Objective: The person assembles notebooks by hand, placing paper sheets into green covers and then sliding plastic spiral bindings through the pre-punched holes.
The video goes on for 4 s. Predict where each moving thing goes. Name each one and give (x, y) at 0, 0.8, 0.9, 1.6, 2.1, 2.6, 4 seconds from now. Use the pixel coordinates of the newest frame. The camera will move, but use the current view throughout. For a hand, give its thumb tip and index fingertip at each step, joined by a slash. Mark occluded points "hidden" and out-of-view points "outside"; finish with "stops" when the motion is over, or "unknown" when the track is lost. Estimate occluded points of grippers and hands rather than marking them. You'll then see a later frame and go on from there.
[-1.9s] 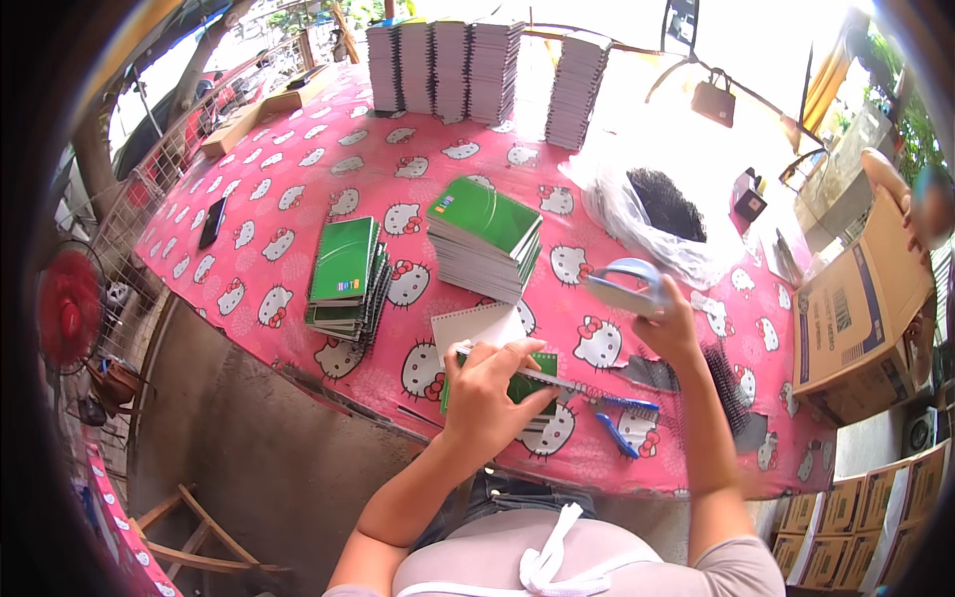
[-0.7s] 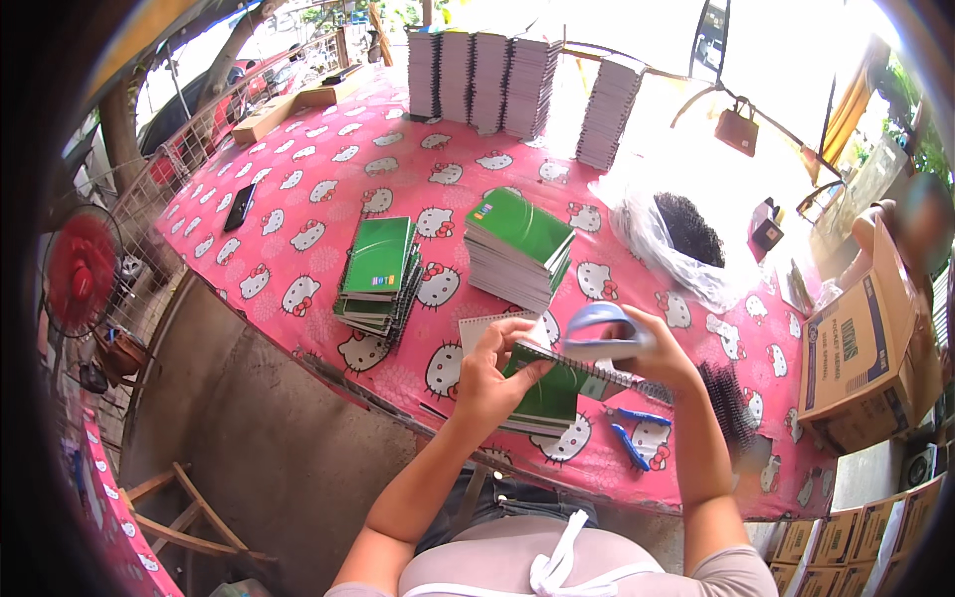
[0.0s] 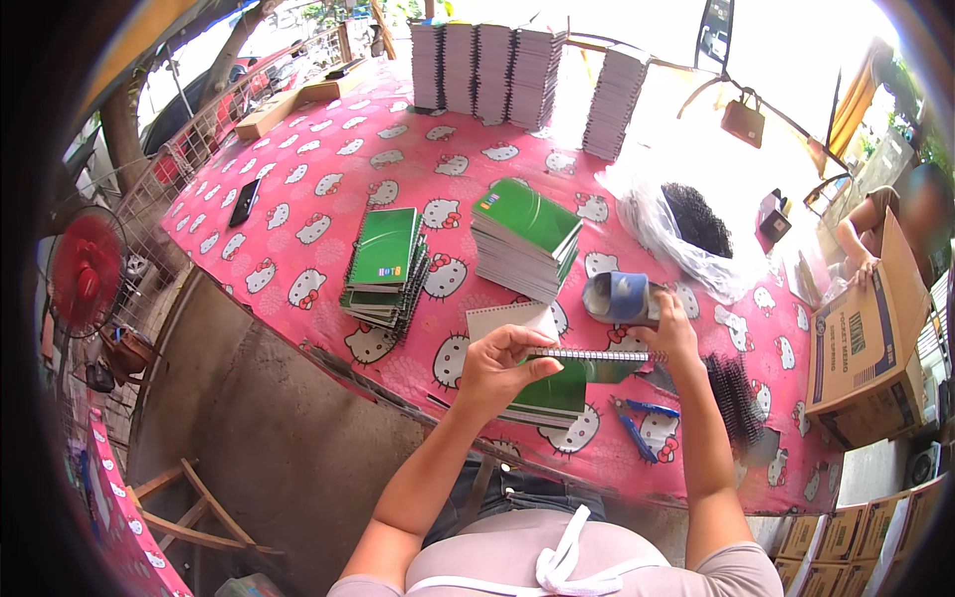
blue-handled cutting pliers: (637, 419) (572, 430) (573, 430) (637, 410) hidden hidden hidden
green spiral notebook: (582, 363) (530, 366) (528, 366) (390, 257) (388, 250) stops
green spiral notebook: (552, 393) (552, 393) (552, 393) (552, 393) (530, 386) (456, 396) (444, 411)
left hand: (552, 364)/(545, 343) (538, 411)/(537, 401) (537, 410)/(538, 399) (404, 200)/(413, 179) (502, 318)/(477, 269) (590, 343)/(591, 343) (601, 380)/(591, 367)
right hand: (639, 322)/(660, 289) (564, 454)/(577, 415) (563, 451)/(574, 414) (607, 406)/(629, 382) (612, 369)/(635, 353) (577, 357)/(598, 320) (623, 358)/(625, 343)

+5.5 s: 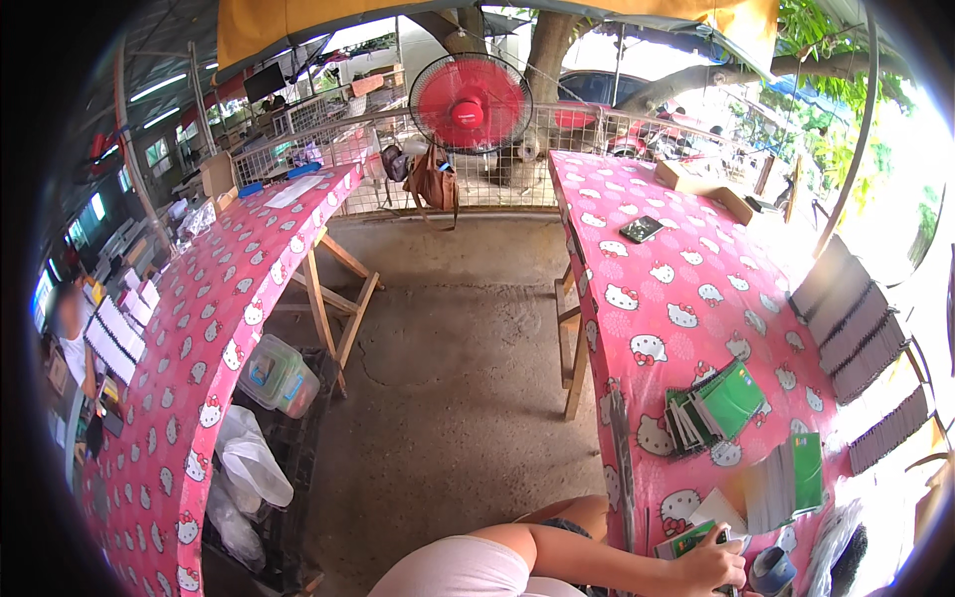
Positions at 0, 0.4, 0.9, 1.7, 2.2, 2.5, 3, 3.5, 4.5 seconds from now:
blue slide sandal: (773, 570) (773, 570) (767, 572) (751, 574) (783, 570) (767, 588) stops
green spiral notebook: (713, 540) (702, 566) (718, 579) (717, 575) (715, 575) (748, 550) (713, 554) (737, 433) (728, 393)
left hand: (719, 596)/(728, 586) outside/(721, 587) outside/(735, 587) (721, 554)/(734, 541) (713, 555)/(730, 539) (704, 591)/(718, 584) (683, 581)/(692, 575) (716, 400)/(704, 401) (699, 574)/(729, 561)
right hand: (739, 593)/(739, 591) outside/(738, 589) outside/(775, 593) (748, 596)/(768, 580) outside/(787, 589) outside outside outside (678, 584)/(703, 584)

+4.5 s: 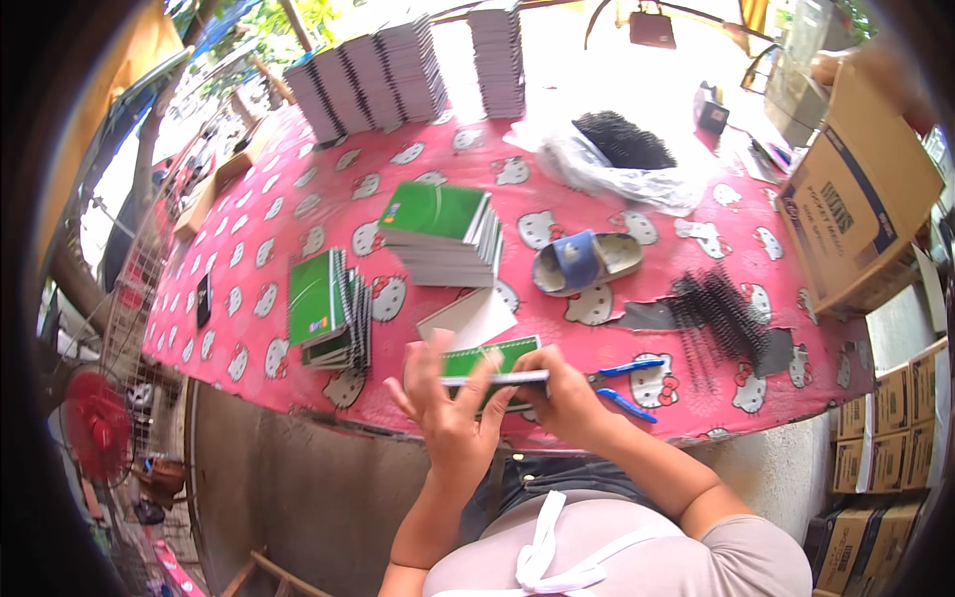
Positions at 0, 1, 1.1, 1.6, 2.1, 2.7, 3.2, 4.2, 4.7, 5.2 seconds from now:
blue slide sandal: (586, 261) (586, 261) (586, 261) (586, 261) (586, 261) (586, 261) (581, 253) (543, 310) (544, 305) (576, 289)
green spiral notebook: (495, 381) (469, 408) (473, 407) (476, 397) (477, 398) (479, 398) (489, 396) (491, 389) (499, 382) (485, 381)
left hand: (499, 389)/(486, 358) (534, 376)/(519, 366) (538, 378)/(523, 365) (530, 383)/(516, 374) (525, 384)/(513, 371) (521, 391)/(514, 371) (529, 393)/(506, 366) (476, 385)/(457, 363) (466, 388)/(455, 365) (474, 383)/(463, 362)
right hand: (520, 395)/(527, 371) (561, 361)/(561, 350) (564, 359)/(563, 350) (562, 361)/(556, 340) (548, 389)/(558, 364) (538, 389)/(550, 376) (598, 277)/(606, 239) (551, 333)/(537, 304) (561, 314)/(562, 282) (512, 429)/(508, 366)

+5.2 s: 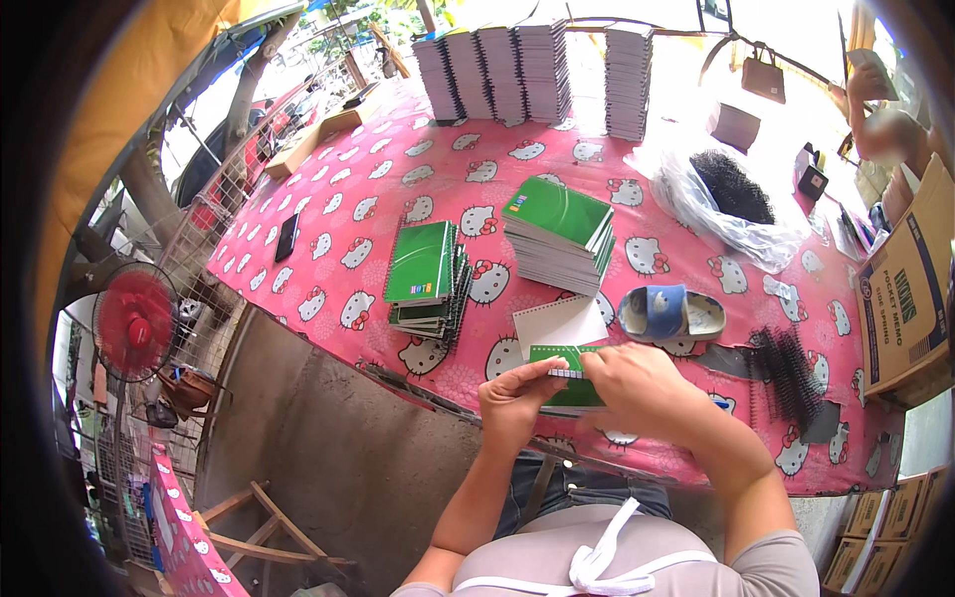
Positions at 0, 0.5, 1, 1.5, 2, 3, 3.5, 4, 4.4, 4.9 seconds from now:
blue-handled cutting pliers: (721, 403) (684, 424) (626, 434) (611, 431) (709, 415) stops
green spiral notebook: (575, 381) (579, 352) (575, 367) (581, 364) (407, 278) (417, 262) stops
green spiral notebook: (560, 357) (560, 357) (560, 357) (560, 357) (560, 357) (593, 379) (587, 386) (591, 364) (588, 374) (585, 371)
left hand: (557, 381)/(553, 359) (586, 408)/(576, 405) (583, 411)/(582, 402) (567, 398)/(564, 393) (423, 223)/(426, 199) (610, 370)/(612, 344) (598, 385)/(609, 368) (608, 375)/(598, 360) (609, 384)/(600, 373) (601, 381)/(597, 363)
right hand: (586, 431)/(598, 371) (677, 440)/(698, 402) (623, 456)/(639, 413) (633, 436)/(626, 430) (624, 388)/(643, 365) (619, 385)/(625, 357) (749, 366)/(751, 345) (635, 412)/(637, 363) (648, 379)/(643, 355) (631, 386)/(637, 369)

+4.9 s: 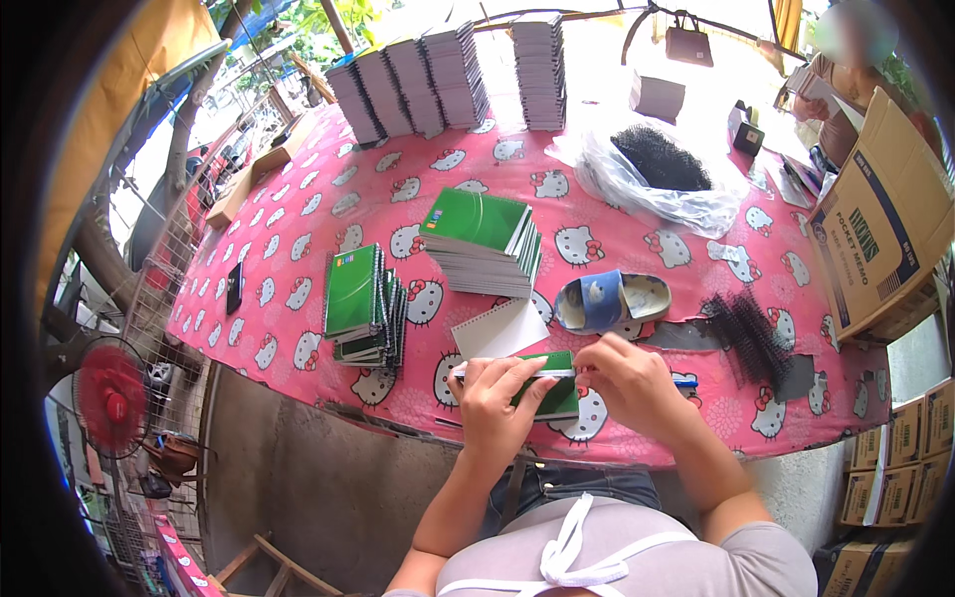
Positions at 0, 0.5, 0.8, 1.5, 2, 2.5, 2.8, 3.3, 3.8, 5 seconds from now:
blue slide sandal: (612, 301) (612, 301) (612, 301) (611, 330) (607, 303) (530, 348) (638, 250) (626, 271) stops
blue-handled cutting pliers: (685, 385) (685, 385) (685, 385) (685, 385) (685, 385) (685, 385) (685, 385) (685, 385) (570, 434) (678, 363)
green spiral notebook: (525, 375) (527, 375) (523, 378) (538, 381) (540, 381) (520, 386) (536, 381) (522, 374) (521, 375) (343, 286)
green spiral notebook: (555, 397) (555, 397) (555, 397) (555, 397) (555, 397) (555, 397) (555, 397) (555, 397) (555, 397) (532, 386)
right hand: (580, 380)/(583, 363) (562, 384)/(575, 367) (561, 384)/(571, 366) (622, 352)/(613, 324) (601, 343)/(583, 313) (571, 348)/(549, 311) (649, 278)/(661, 260) (636, 425)/(658, 373) (583, 454)/(576, 418) (560, 391)/(578, 373)

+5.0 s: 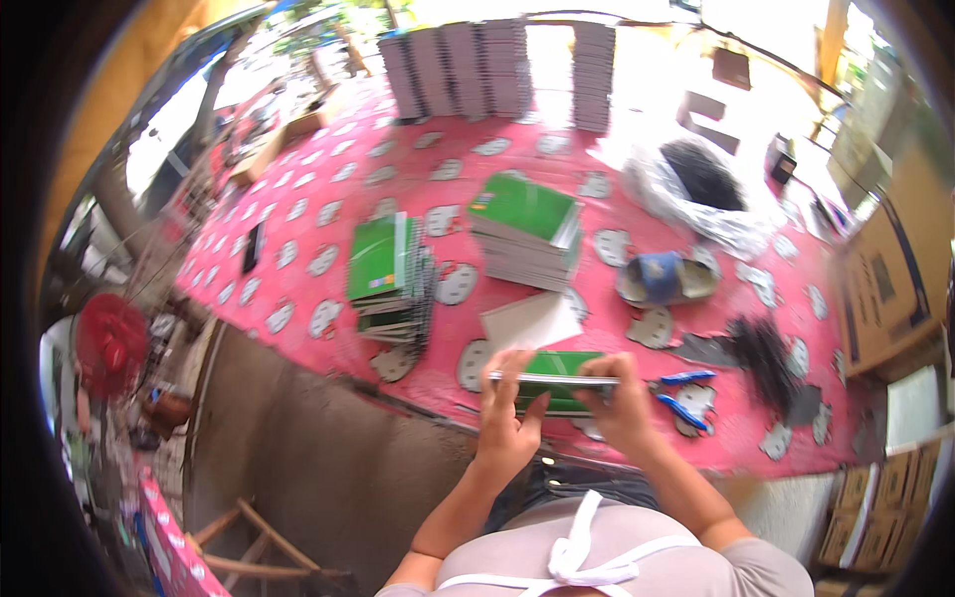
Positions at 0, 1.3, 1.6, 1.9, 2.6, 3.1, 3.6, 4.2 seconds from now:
blue slide sandal: (667, 279) (667, 279) (667, 279) (667, 279) (651, 356) (596, 325) (639, 302) (639, 302)
blue-handled cutting pliers: (679, 394) (679, 394) (679, 394) (679, 394) (679, 394) (679, 394) (679, 394) (593, 431)
green spiral notebook: (555, 382) (560, 378) (555, 379) (551, 383) (564, 377) (565, 375) (555, 375) (540, 371)
left hand: (525, 393)/(494, 347) (586, 386)/(574, 374) (583, 389)/(573, 374) (580, 393)/(570, 379) (591, 393)/(573, 364) (532, 383)/(524, 355) (540, 398)/(523, 383) (566, 415)/(554, 407)
right hand: (581, 389)/(602, 373) (622, 388)/(621, 365) (606, 390)/(616, 373) (624, 367)/(625, 348) (644, 355)/(644, 325) (612, 336)/(615, 310) (670, 361)/(680, 313) (600, 446)/(603, 413)

